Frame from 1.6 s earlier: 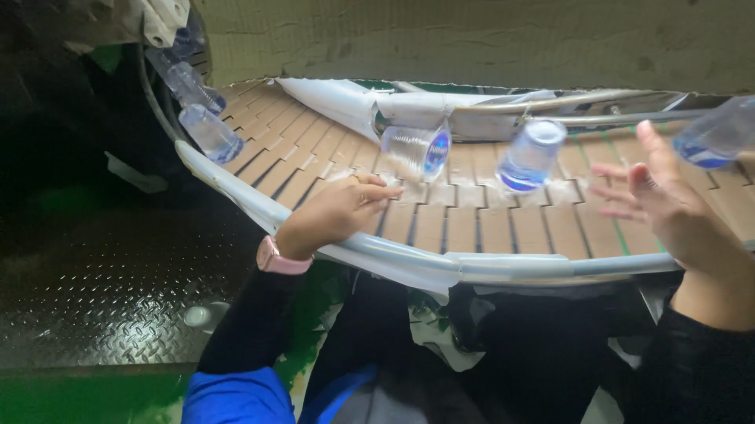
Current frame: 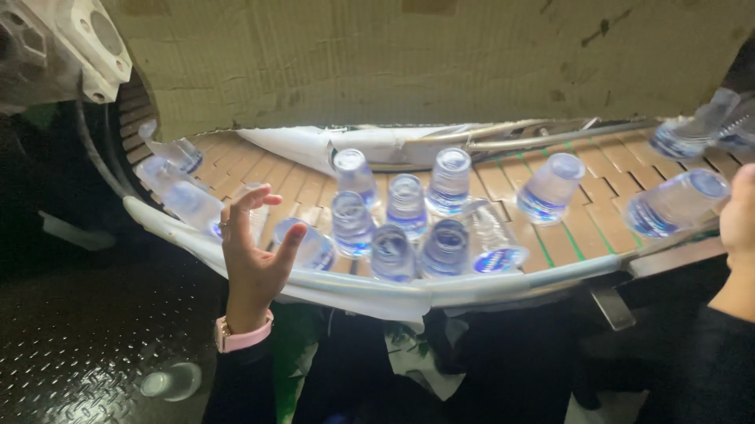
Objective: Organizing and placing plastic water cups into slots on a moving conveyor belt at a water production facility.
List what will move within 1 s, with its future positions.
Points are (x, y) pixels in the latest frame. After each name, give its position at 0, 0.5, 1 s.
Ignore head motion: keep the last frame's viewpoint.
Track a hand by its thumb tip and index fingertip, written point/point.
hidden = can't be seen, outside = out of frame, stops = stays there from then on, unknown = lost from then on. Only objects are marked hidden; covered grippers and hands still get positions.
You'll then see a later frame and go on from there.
clear plastic water cup with blue lid: (245, 212) (245, 212) (581, 163)
left hand: (301, 226)/(270, 193) (301, 222)/(277, 196) (317, 214)/(302, 197)

